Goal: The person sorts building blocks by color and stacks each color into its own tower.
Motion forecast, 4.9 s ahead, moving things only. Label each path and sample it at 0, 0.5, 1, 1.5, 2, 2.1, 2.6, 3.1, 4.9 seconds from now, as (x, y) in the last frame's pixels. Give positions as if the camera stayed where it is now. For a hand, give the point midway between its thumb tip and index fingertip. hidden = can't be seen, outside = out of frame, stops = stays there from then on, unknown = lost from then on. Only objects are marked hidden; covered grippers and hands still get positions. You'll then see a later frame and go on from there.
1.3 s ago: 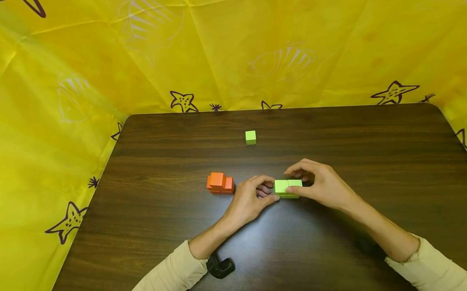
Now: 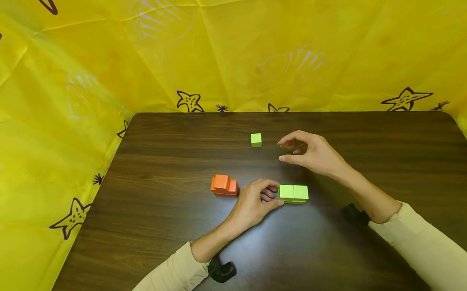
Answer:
light green cube block: (256, 140) (256, 140) (256, 140) (256, 140) (256, 140) (256, 139) (256, 140) (257, 140) (288, 154)
right hand: (279, 152) (271, 142) (266, 136) (261, 136) (257, 138) (257, 138) (255, 140) (256, 139) (289, 155)

